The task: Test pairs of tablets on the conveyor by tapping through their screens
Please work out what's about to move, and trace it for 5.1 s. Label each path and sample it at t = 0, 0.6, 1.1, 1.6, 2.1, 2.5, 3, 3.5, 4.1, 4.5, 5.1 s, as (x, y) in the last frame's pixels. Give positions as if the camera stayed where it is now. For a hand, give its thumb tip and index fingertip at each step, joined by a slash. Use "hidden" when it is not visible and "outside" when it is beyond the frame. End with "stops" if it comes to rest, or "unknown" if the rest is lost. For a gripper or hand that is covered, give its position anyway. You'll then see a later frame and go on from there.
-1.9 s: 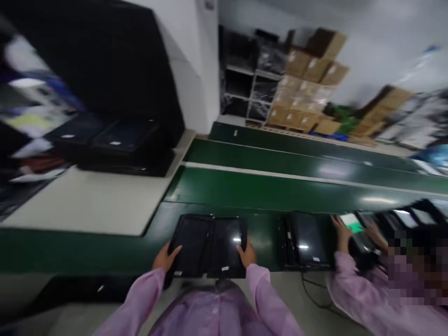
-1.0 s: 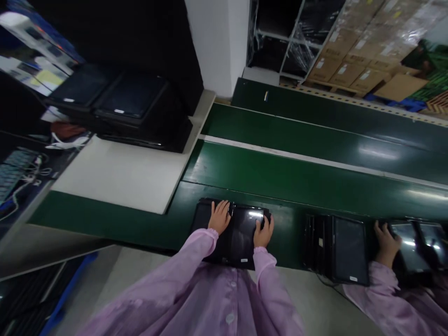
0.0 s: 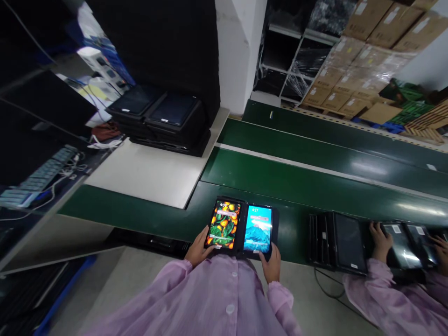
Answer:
left hand: (212, 245)/(209, 227) (211, 238)/(210, 223) (208, 246)/(207, 230) (211, 239)/(207, 227) (211, 236)/(207, 227) (211, 235)/(207, 227) (217, 242)/(214, 245) (226, 243)/(224, 249) (227, 242)/(226, 248) (224, 241)/(222, 246) (231, 241)/(228, 246)
right hand: (261, 251)/(271, 243) (266, 248)/(272, 240) (266, 252)/(272, 242) (266, 246)/(272, 242) (266, 244)/(272, 242) (267, 244)/(272, 242) (235, 244)/(236, 248) (255, 242)/(255, 248) (260, 243)/(257, 248) stops

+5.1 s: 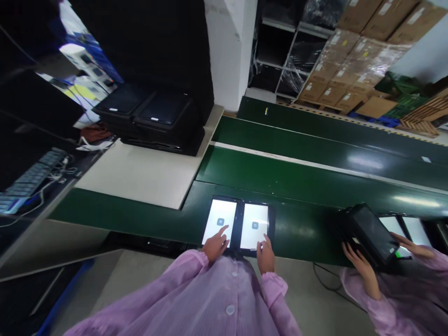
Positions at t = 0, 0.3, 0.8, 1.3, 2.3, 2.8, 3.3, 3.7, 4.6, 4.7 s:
black tablet with white label: (220, 223) (220, 223) (220, 223) (220, 223) (220, 223) (224, 223) (228, 224) stops
left hand: (228, 240)/(225, 245) (250, 235)/(248, 236) (255, 234)/(254, 234) (249, 234)/(247, 237) (221, 228)/(222, 231) unknown
right hand: (260, 242)/(257, 248) (261, 242)/(259, 247) (263, 234)/(261, 238) (263, 236)/(260, 240) (258, 236)/(257, 235) (266, 245)/(262, 246) (258, 240)/(256, 246) (239, 234)/(237, 237) (232, 236)/(230, 239) (226, 237)/(225, 239)

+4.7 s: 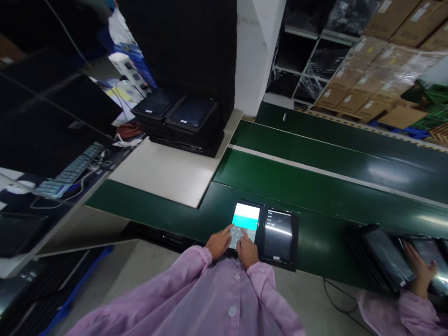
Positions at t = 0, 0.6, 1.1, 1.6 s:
left hand: (231, 237)/(233, 238) (229, 239)/(230, 241) (229, 233)/(229, 233) (232, 224)/(234, 215)
right hand: (240, 241)/(238, 243) (248, 235)/(247, 238) (255, 237)/(253, 242) (267, 229)/(265, 230)

